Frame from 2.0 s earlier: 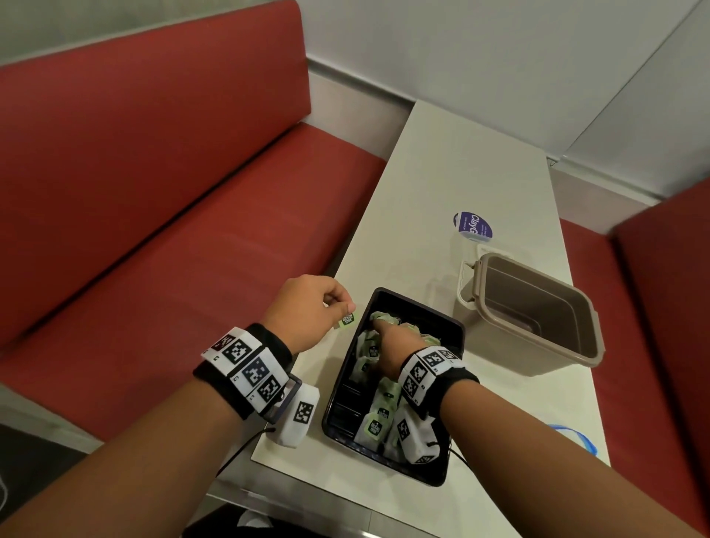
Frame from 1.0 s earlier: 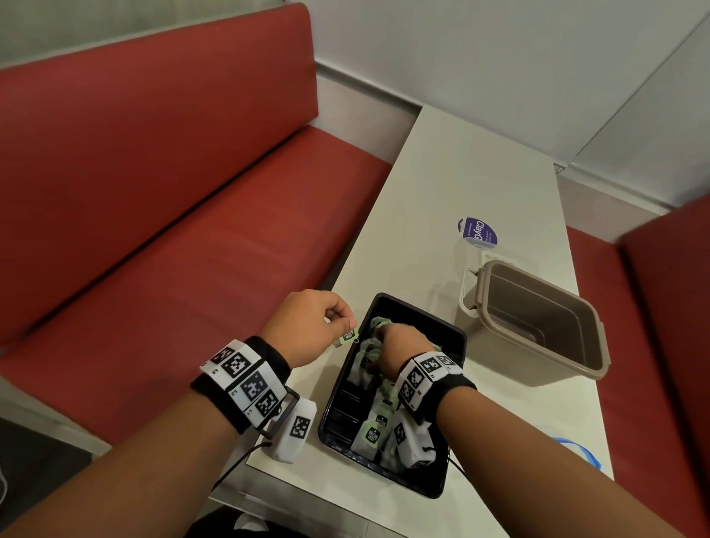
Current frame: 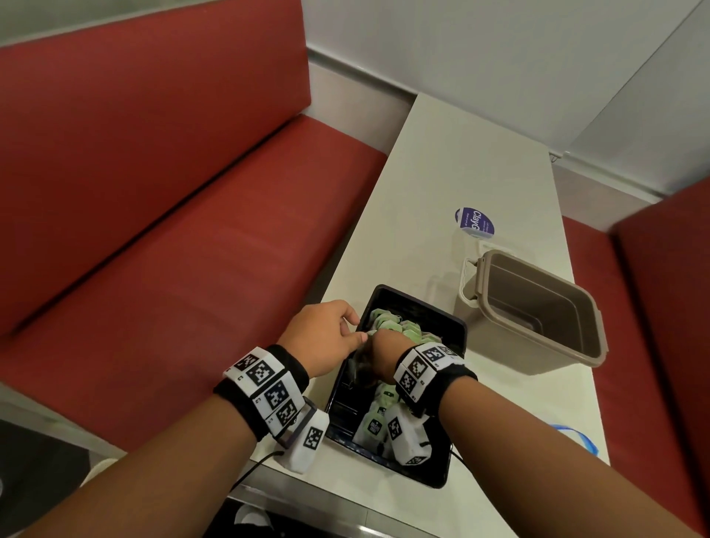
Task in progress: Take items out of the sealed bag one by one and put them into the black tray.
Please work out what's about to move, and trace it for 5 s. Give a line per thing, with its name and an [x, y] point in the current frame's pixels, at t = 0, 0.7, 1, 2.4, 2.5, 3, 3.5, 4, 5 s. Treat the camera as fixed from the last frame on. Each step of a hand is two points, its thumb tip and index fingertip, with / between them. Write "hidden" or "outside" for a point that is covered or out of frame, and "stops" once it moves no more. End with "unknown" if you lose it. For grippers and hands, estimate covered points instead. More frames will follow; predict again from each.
clear zip bag with blue seal: [570, 441] [570, 441] [570, 441] [554, 481] [561, 482] [595, 494] [579, 476] [604, 497] [630, 481]
small green-labeled packet: hidden hidden hidden hidden hidden [589, 457] [591, 460] [592, 448] [476, 403]
left hand: [366, 333]/[358, 323] [362, 334]/[355, 326] [362, 334]/[354, 326] [542, 473]/[530, 460] [553, 467]/[536, 462] [550, 455]/[555, 447] [534, 446]/[515, 433] [536, 412]/[558, 429] [379, 365]/[374, 363]
right hand: [360, 367]/[367, 357] [369, 356]/[374, 352] [369, 354]/[369, 342] [546, 506]/[542, 454] [548, 500]/[540, 450] [590, 459]/[602, 463] [602, 459]/[592, 453] [597, 438]/[605, 449] [484, 393]/[480, 395]

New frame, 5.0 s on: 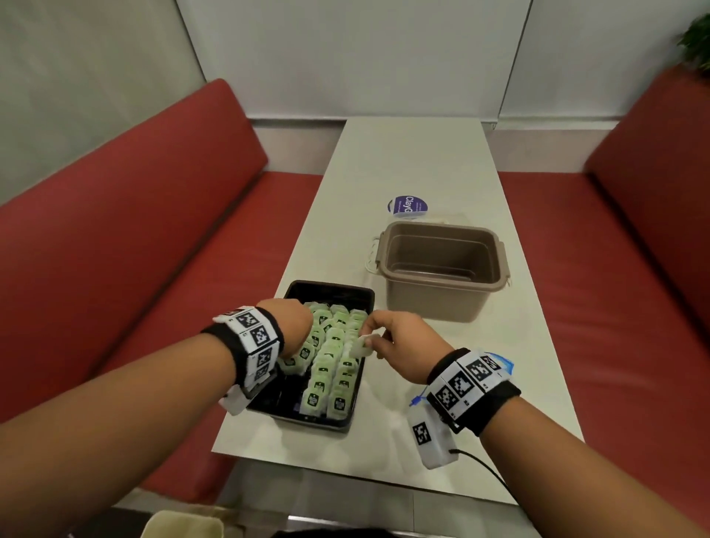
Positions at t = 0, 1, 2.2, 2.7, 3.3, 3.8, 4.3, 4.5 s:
clear zip bag with blue seal: [491, 367] [491, 367] [491, 367] [491, 367] [486, 394] [482, 390] [492, 402] [478, 400]
left hand: [288, 342]/[287, 342] [340, 340]/[345, 320] unknown
right hand: [366, 336]/[362, 338] [354, 337]/[362, 326] [348, 358]/[356, 330] [393, 334]/[390, 317] [491, 384]/[478, 379] [470, 402]/[474, 382] [468, 416]/[470, 397] [469, 402]/[466, 392]

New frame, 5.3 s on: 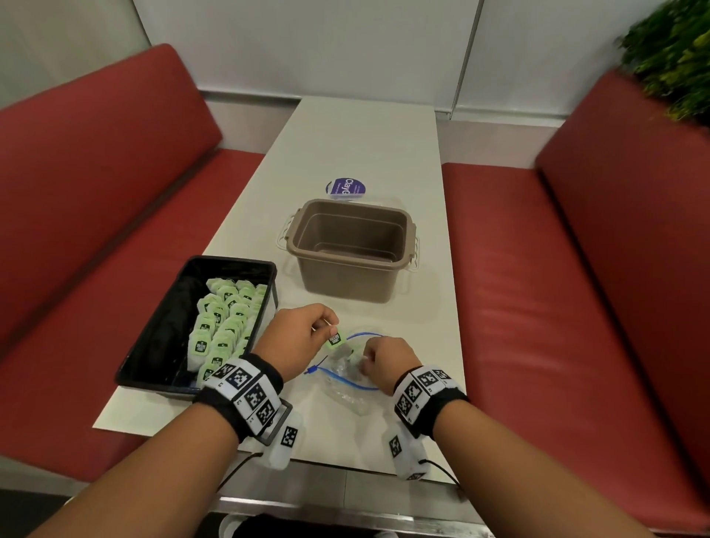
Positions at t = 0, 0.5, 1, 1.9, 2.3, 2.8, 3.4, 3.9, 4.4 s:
clear zip bag with blue seal: [348, 375] [348, 348] [348, 348] [348, 348] [348, 348] [348, 348] [348, 348] hidden hidden
small green-labeled packet: [337, 343] [300, 304] [222, 292] hidden hidden hidden hidden hidden hidden
small green-labeled packet: hidden hidden hidden [267, 303] [247, 293] [192, 288] [182, 329] hidden hidden
left hand: [332, 327]/[336, 326] [291, 297]/[291, 297] [212, 284]/[218, 285] [196, 358]/[221, 332] [222, 322]/[209, 312] [194, 273]/[194, 272] [161, 293]/[154, 298] [155, 312]/[156, 319] [150, 310]/[147, 321]
right hand: [364, 360]/[369, 362] [340, 309]/[348, 307] [228, 293]/[236, 293] [250, 308]/[261, 300] [255, 291]/[244, 278] [198, 288]/[203, 294] [192, 323]/[180, 314] [187, 364]/[199, 355] [179, 360]/[197, 346]

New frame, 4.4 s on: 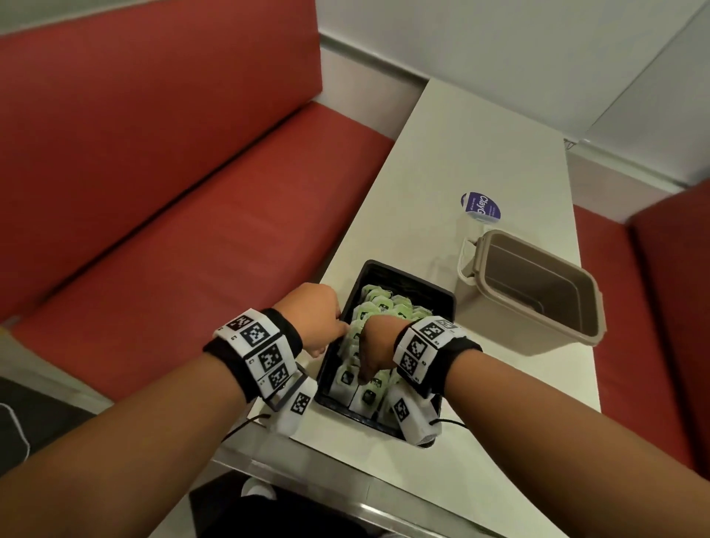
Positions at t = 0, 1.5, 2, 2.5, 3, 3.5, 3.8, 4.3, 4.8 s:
clear zip bag with blue seal: hidden [550, 448] [580, 453] stops
small green-labeled packet: hidden [556, 432] [586, 419] [566, 393] [520, 344] [431, 327] [372, 379] hidden hidden
small green-labeled packet: hidden hidden hidden [574, 417] [548, 353] [467, 331] [458, 345] [457, 354] [469, 341]
left hand: [345, 320]/[329, 326] [499, 403]/[505, 400] [592, 425]/[586, 403] [560, 395]/[567, 388] [515, 336]/[520, 332] [432, 320]/[431, 318] [372, 366]/[375, 363] [364, 384]/[364, 365] [459, 333]/[455, 318]
right hand: [359, 379]/[372, 366] [542, 438]/[553, 434] [572, 440]/[572, 418] [569, 420]/[567, 420] [525, 350]/[532, 351] [433, 329]/[443, 333] [439, 349]/[451, 342] [442, 353]/[455, 352] [464, 346]/[471, 348]

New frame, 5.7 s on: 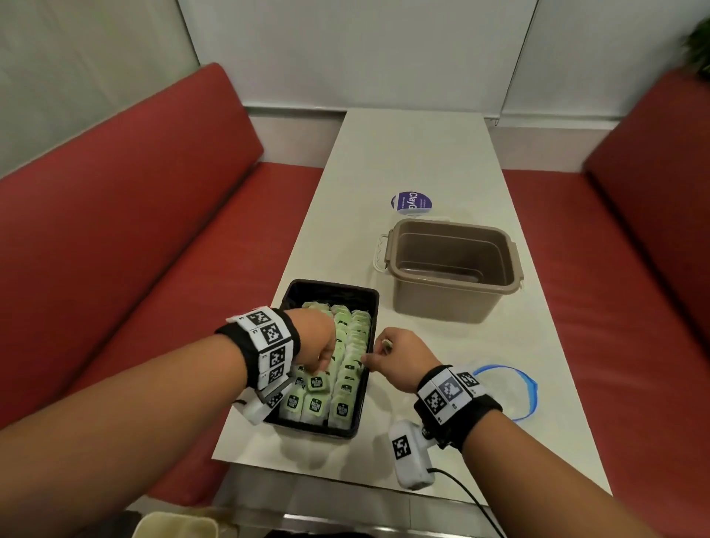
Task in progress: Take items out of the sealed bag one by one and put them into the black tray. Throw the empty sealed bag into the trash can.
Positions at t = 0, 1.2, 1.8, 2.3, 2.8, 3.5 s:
small green-labeled packet: [385, 347] [388, 335] [368, 318] [342, 383] hidden hidden
left hand: [313, 369]/[319, 370] [353, 371]/[353, 354] [363, 311]/[365, 308] [335, 372]/[337, 367] [348, 394]/[340, 381] [477, 422]/[474, 400]
right hand: [363, 356]/[376, 355] [379, 339]/[383, 340] [370, 325]/[370, 329] [368, 362]/[376, 333] [391, 349]/[387, 327] [521, 426]/[519, 414]

